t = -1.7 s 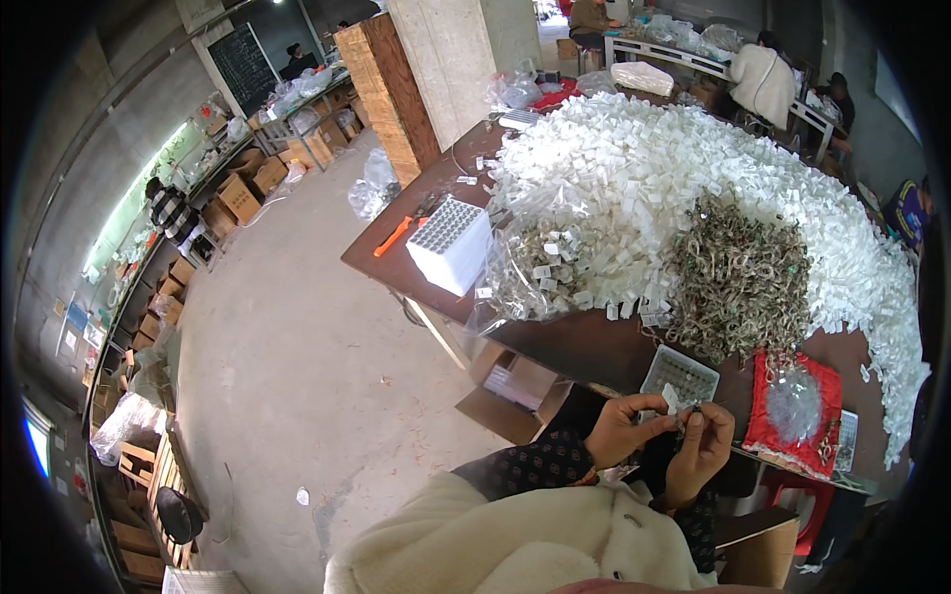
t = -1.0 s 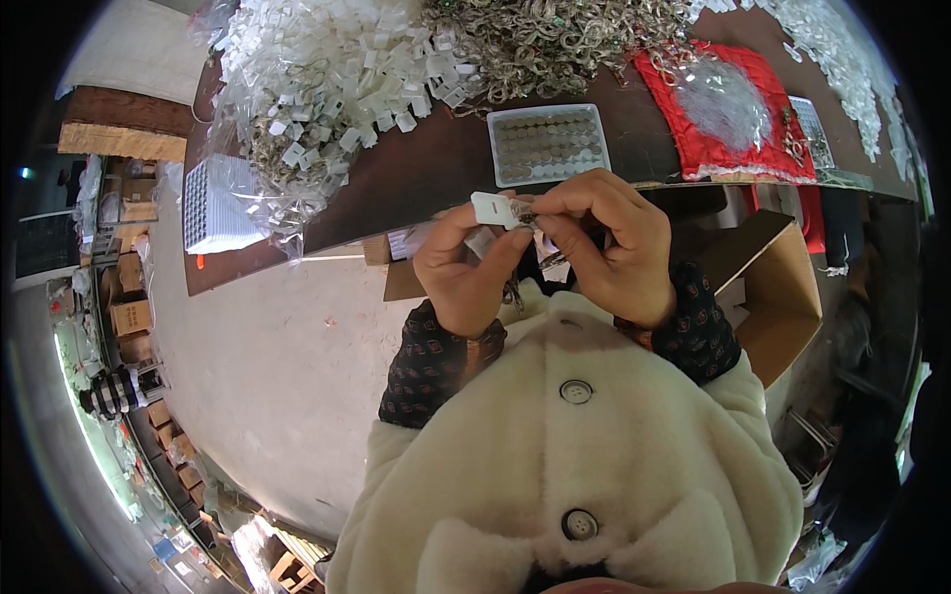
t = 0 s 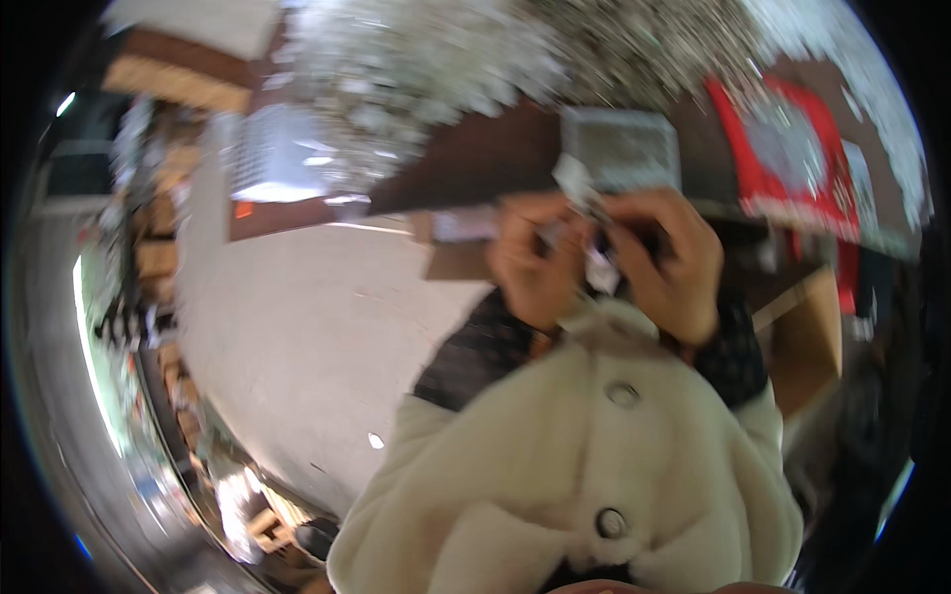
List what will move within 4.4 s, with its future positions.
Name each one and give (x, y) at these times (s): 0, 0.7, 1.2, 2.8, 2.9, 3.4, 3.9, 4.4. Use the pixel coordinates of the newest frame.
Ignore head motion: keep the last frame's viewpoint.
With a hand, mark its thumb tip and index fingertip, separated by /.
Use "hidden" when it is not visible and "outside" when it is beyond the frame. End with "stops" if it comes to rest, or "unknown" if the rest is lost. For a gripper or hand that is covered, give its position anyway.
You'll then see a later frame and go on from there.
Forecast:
white plastic battery case: (578, 189) (559, 178) (544, 189) (574, 173) (575, 172) (606, 172) (599, 188) (589, 191)
coiled wire string light: hidden (581, 270) (572, 242) (585, 245) (586, 244) (613, 257) (591, 277) (577, 281)
left hand: (578, 221)/(561, 206) (559, 210)/(547, 197) (539, 207)/(538, 199) (561, 185)/(578, 185) (564, 185)/(579, 183) (593, 188)/(607, 194) (585, 211)/(588, 195) (570, 213)/(584, 201)
right hand: (620, 230)/(614, 208) (591, 233)/(587, 198) (604, 181)/(595, 163) (866, 194)/(868, 190) (863, 187)/(865, 183) (851, 162)/(852, 155) (626, 205)/(629, 192) (605, 221)/(605, 195)

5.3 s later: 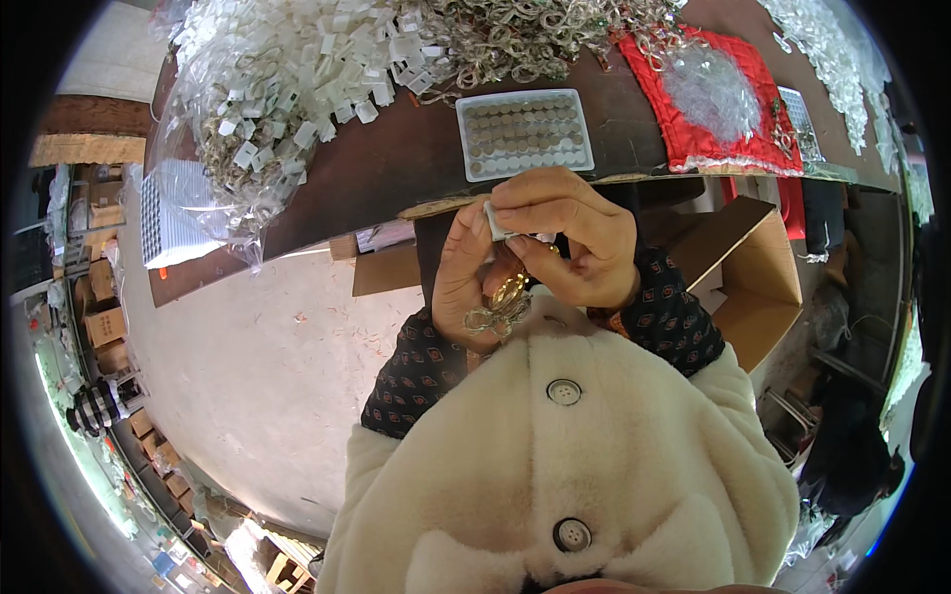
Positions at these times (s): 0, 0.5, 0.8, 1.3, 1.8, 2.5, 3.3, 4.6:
white plastic battery case: (501, 221) (527, 218) (533, 210) (538, 206) (533, 230) (473, 189) hidden hidden
coiled wire string light: (499, 307) (524, 290) (527, 285) (533, 284) (525, 309) (468, 266) hidden hidden
clear plastic bag of assembled lights: (250, 160) (250, 160) (250, 160) (250, 160) (250, 160) (250, 160) (251, 124) (238, 169)
left hand: (468, 223)/(499, 205) (493, 216)/(524, 209) (508, 208)/(530, 206) (518, 206)/(537, 200) (515, 236)/(517, 218) (458, 193)/(446, 179) (276, 146)/(247, 156) (383, 187)/(353, 158)
right hand: (518, 234)/(508, 220) (594, 224)/(587, 190) (688, 129)/(686, 110) (666, 142)/(662, 122) (553, 226)/(547, 210) (561, 207)/(550, 192) (321, 102)/(332, 108) (382, 129)/(337, 125)

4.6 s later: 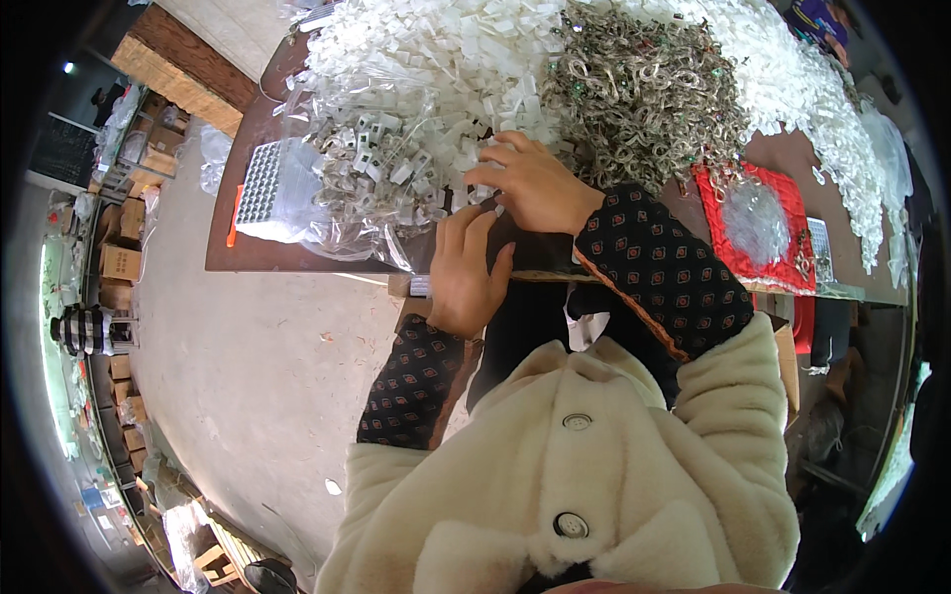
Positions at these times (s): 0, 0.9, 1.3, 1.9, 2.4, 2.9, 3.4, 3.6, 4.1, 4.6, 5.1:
white plastic battery case: hidden hidden hidden (474, 203) (618, 296) (608, 291) (609, 292) (612, 291) (622, 282) (609, 281) (611, 285)
coiled wire string light: hidden hidden hidden hidden (731, 187) (708, 198) (696, 220) (705, 221) (674, 288) (671, 292) (690, 309)
left hand: (505, 246)/(493, 215) (510, 246)/(499, 214) (487, 244)/(476, 222) (481, 228)/(465, 212) (605, 296)/(610, 289) (597, 290)/(602, 288) (599, 291)/(604, 290) (604, 293)/(609, 287) (609, 295)/(618, 268) (604, 304)/(604, 271) (607, 311)/(605, 282)
right hand: (504, 196)/(471, 179) (487, 119)/(476, 91) (485, 157)/(465, 139) (576, 249)/(576, 224) (653, 259)/(654, 250) (702, 209)/(710, 200) (695, 201)/(705, 198) (693, 206)/(699, 198) (644, 294)/(648, 278) (645, 300)/(644, 289) (637, 314)/(635, 291)

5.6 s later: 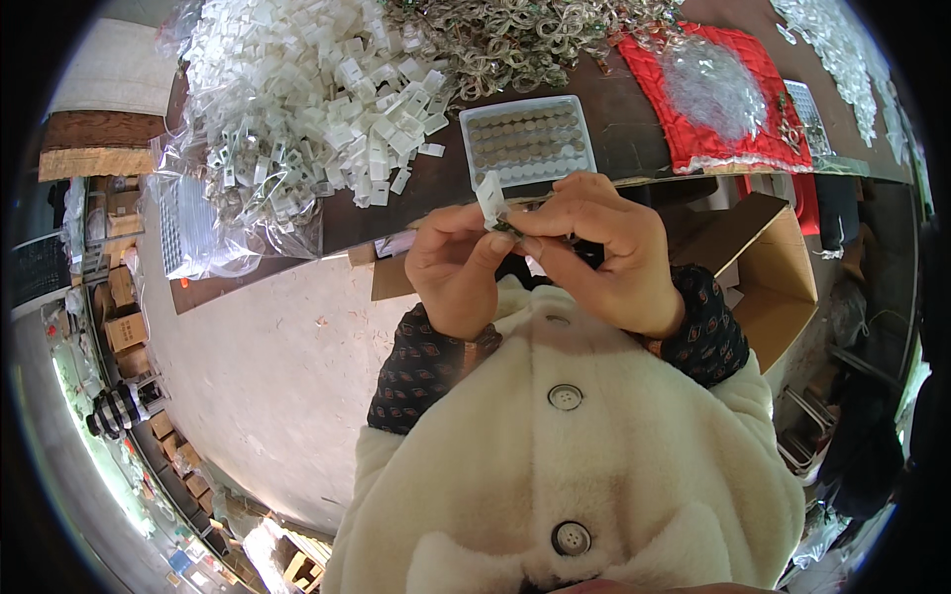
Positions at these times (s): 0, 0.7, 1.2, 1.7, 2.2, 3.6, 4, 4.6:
white plastic battery case: (493, 205) (472, 206) (478, 185) (484, 186) (469, 188) (465, 224) (450, 222) (445, 211)
coiled wire string light: (562, 241) (533, 253) (531, 249) (530, 244) (528, 239) (522, 241) (515, 241) (517, 266)
left hand: (499, 242)/(483, 213) (478, 243)/(462, 225) (473, 224)/(461, 201) (486, 218)/(482, 191) (478, 224)/(456, 201) (479, 247)/(443, 239) (450, 251)/(434, 232) (444, 242)/(437, 227)
right hand: (537, 248)/(524, 220) (513, 252)/(496, 225) (520, 236)/(502, 211) (522, 226)/(508, 206) (513, 238)/(494, 208) (501, 238)/(500, 205) (495, 251)/(505, 207) (489, 255)/(488, 232)

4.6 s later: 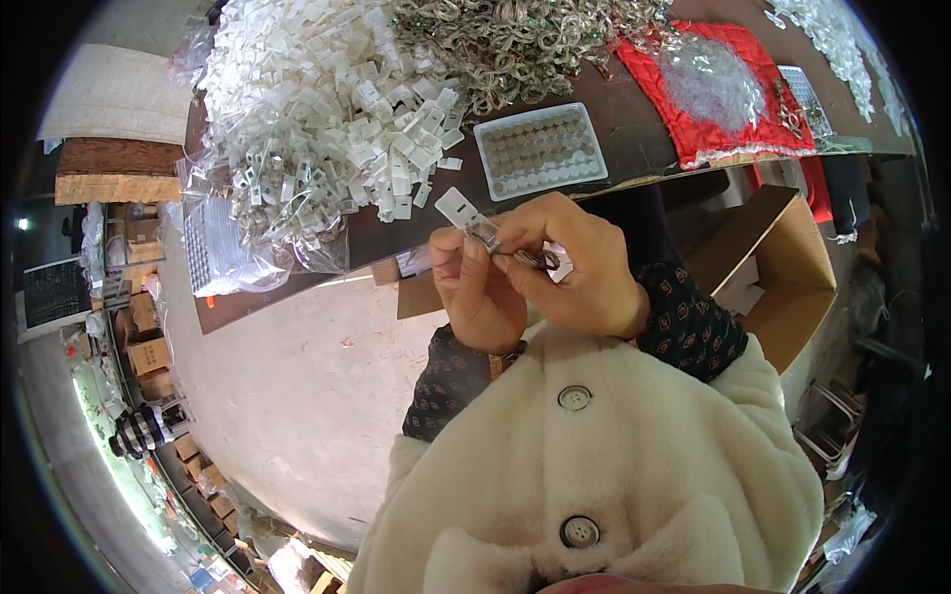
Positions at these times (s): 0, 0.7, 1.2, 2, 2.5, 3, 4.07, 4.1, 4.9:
white plastic battery case: (467, 218) (497, 215) (505, 203) (510, 211) (478, 208) (491, 208) (520, 231) (521, 231) (567, 214)
coiled wire string light: (536, 258) (524, 260) (535, 247) (534, 268) (507, 260) (519, 266) (546, 278) (548, 278) (590, 266)
left hand: (467, 248)/(460, 235) (487, 234)/(482, 219) (486, 222)/(492, 210) (494, 234)/(495, 217) (464, 231)/(468, 217) (479, 232)/(480, 216) (499, 231)/(523, 216) (499, 231)/(524, 217) (536, 223)/(564, 206)
right hand: (510, 257)/(508, 235) (599, 171)/(591, 156) (576, 163)/(565, 153) (530, 237)/(505, 215) (520, 192)/(507, 181) (513, 215)/(503, 206) (542, 240)/(527, 234) (542, 241)/(529, 235) (585, 228)/(584, 212)

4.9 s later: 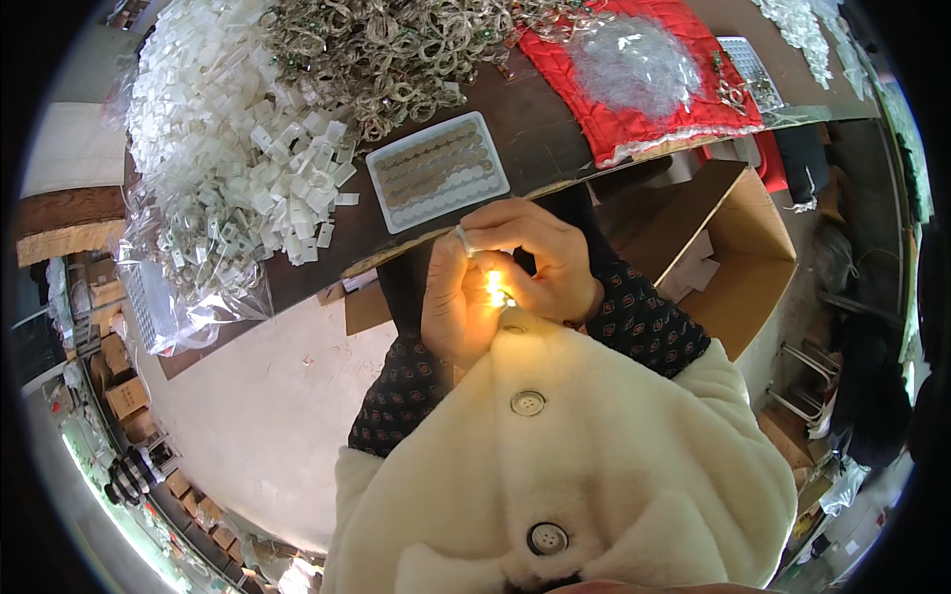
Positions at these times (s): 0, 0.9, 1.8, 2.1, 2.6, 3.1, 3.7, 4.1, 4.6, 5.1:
white plastic battery case: (465, 241) (469, 243) (448, 257) (437, 268) (429, 286) (393, 296) (347, 276) hidden hidden hidden
coiled wire string light: (498, 290) (487, 285) (469, 303) (458, 312) (438, 327) (394, 325) (371, 297) (400, 298) (412, 301) (425, 298)
white plastic battery case: hidden hidden hidden hidden hidden hidden (332, 177) (359, 245) (368, 248) (385, 243)
left hand: (435, 252)/(465, 228) (448, 243)/(453, 246) (428, 262)/(433, 255) (411, 268)/(422, 252) (417, 286)/(416, 271) (381, 292)/(382, 277) (324, 252)/(339, 231) (350, 255)/(368, 233) (360, 257)/(378, 237) (376, 251)/(396, 236)
right hand: (484, 254)/(478, 241) (536, 96)/(538, 77) (511, 137)/(505, 127) (464, 261)/(426, 245) (453, 281)/(440, 266) (405, 291)/(404, 270) (343, 182)/(330, 177) (456, 148)/(446, 133) (525, 80)/(544, 73) (546, 119)/(543, 102)

